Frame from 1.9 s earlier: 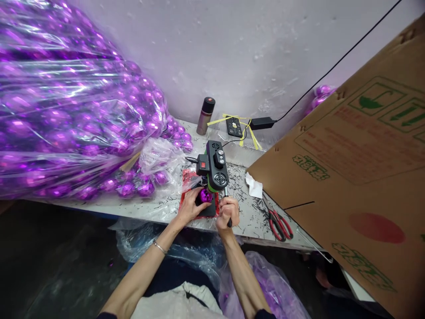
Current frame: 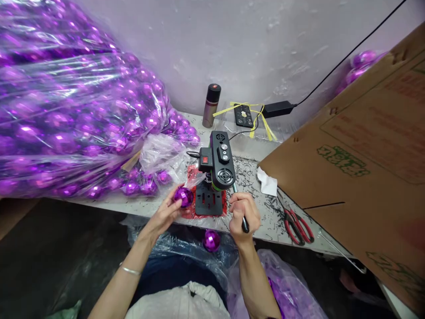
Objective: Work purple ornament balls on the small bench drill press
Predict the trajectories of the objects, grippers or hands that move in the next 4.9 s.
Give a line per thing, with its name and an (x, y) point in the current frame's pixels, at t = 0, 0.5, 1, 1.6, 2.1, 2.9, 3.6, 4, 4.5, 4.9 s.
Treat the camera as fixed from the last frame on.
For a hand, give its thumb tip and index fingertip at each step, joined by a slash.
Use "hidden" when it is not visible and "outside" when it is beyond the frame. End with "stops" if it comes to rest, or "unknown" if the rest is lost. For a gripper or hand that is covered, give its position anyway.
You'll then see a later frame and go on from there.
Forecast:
purple ornament ball: (184, 197) (191, 196) (195, 192) (203, 187) (204, 188) (212, 192) (211, 193) (211, 194) (210, 195) (206, 201)
black drill press lever handle: (243, 220) (243, 220) (244, 220) (243, 220) (243, 220) (244, 220) (236, 221) (235, 221) (234, 220) (248, 216)
left hand: (182, 199)/(183, 184) (186, 191)/(192, 193) (190, 189)/(191, 183) (203, 191)/(203, 184) (204, 195)/(199, 182) (214, 202)/(210, 185) (214, 203)/(211, 186) (214, 203)/(211, 186) (214, 203)/(211, 186) (209, 209)/(207, 192)
right hand: (237, 203)/(230, 214) (236, 203)/(229, 214) (237, 204)/(229, 213) (236, 204)/(228, 213) (235, 204)/(229, 213) (235, 204)/(228, 213) (234, 211)/(224, 214) (233, 212)/(224, 215) (234, 211)/(225, 217) (242, 197)/(234, 211)

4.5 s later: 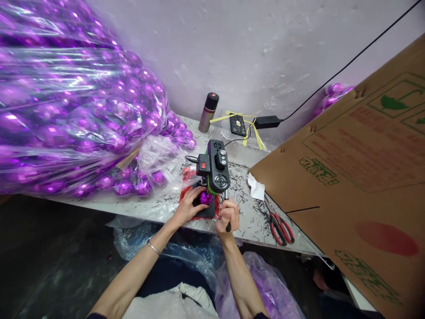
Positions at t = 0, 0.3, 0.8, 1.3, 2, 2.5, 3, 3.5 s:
purple ornament ball: (206, 198) (202, 202) (189, 243) hidden hidden hidden hidden hidden
purple ornament ball: hidden hidden hidden hidden (193, 201) (198, 198) (204, 196) (204, 197)
black drill press lever handle: (228, 221) (242, 216) (235, 221) (235, 221) (240, 219) (241, 218) (241, 219) (232, 222)
left hand: (207, 205)/(205, 189) (203, 211)/(202, 195) (183, 178)/(185, 172) (185, 155)/(182, 149) (191, 200)/(190, 191) (203, 203)/(195, 189) (208, 203)/(204, 189) (207, 203)/(203, 189)
right hand: (228, 212)/(219, 218) (238, 200)/(229, 212) (232, 207)/(223, 217) (231, 207)/(224, 217) (234, 204)/(227, 216) (234, 202)/(227, 214) (233, 203)/(227, 214) (228, 211)/(220, 215)

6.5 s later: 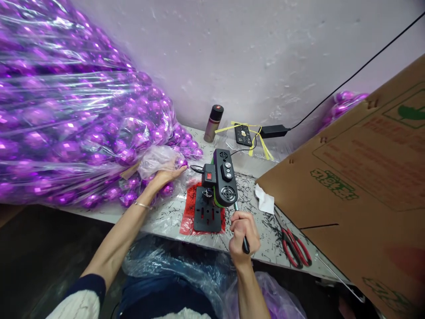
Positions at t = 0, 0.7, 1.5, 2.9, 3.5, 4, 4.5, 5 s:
purple ornament ball: (182, 164) (200, 207) (212, 209) (210, 210) (201, 234) (186, 251) hidden hidden
left hand: (185, 167)/(182, 160) (201, 210)/(196, 196) (213, 217)/(209, 200) (213, 218)/(209, 200) (200, 231)/(196, 210) (184, 167)/(182, 161) (182, 163)/(180, 159) (181, 191)/(184, 185)
right hand: (239, 223)/(230, 233) (240, 221)/(231, 232) (239, 222)/(232, 232) (234, 230)/(224, 234) (242, 220)/(231, 234) stops

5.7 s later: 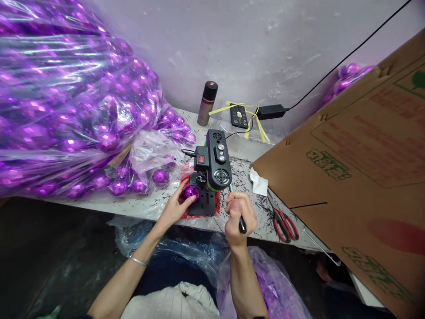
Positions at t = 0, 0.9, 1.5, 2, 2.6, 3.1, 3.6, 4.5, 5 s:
purple ornament ball: (191, 193) (205, 193) (204, 194) (203, 196) (196, 212) (160, 250) hidden hidden hidden
purple ornament ball: hidden hidden hidden hidden hidden hidden (169, 161) (204, 192) (205, 194)
black drill press lever handle: (240, 220) (238, 221) (230, 223) (229, 221) (241, 219) (236, 222) (236, 222) (242, 221) (235, 222)
left hand: (195, 195)/(189, 180) (208, 201)/(202, 185) (208, 202)/(202, 185) (209, 201)/(203, 185) (200, 219)/(195, 199) (182, 157)/(178, 151) (170, 156)/(170, 152) (206, 200)/(201, 185) (208, 202)/(202, 186)
right hand: (235, 202)/(226, 215) (233, 205)/(224, 216) (229, 212)/(218, 215) (229, 212)/(218, 215) (237, 201)/(228, 216) (232, 206)/(223, 217) (232, 205)/(223, 216) (234, 202)/(227, 214) (231, 208)/(221, 215)

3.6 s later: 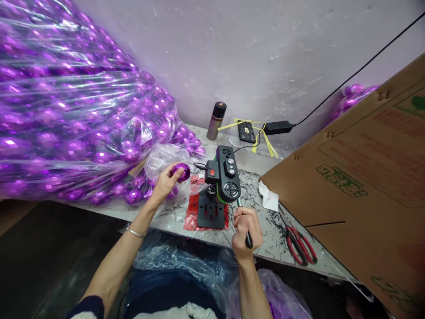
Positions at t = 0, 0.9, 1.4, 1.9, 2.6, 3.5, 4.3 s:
purple ornament ball: (181, 172) (213, 204) (214, 206) (215, 206) (214, 206) hidden hidden
left hand: (183, 168)/(183, 164) (215, 212)/(210, 196) (217, 215)/(211, 198) stops

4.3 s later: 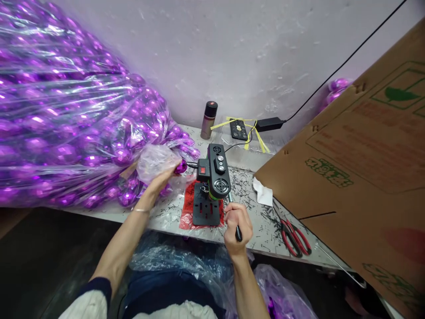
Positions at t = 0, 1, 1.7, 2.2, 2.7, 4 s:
purple ornament ball: hidden (191, 205) (239, 284) outside hidden hidden
black drill press lever handle: (237, 229) (238, 223) (241, 218) stops
large clear plastic bag of purple balls: (77, 117) (77, 117) (77, 117) (77, 117) (77, 117) (1, 99)
right hand: (233, 214)/(225, 225) (227, 212)/(230, 206) (230, 287)/(244, 273) (275, 306)/(283, 306) (216, 248)/(219, 248) (150, 171)/(152, 165)

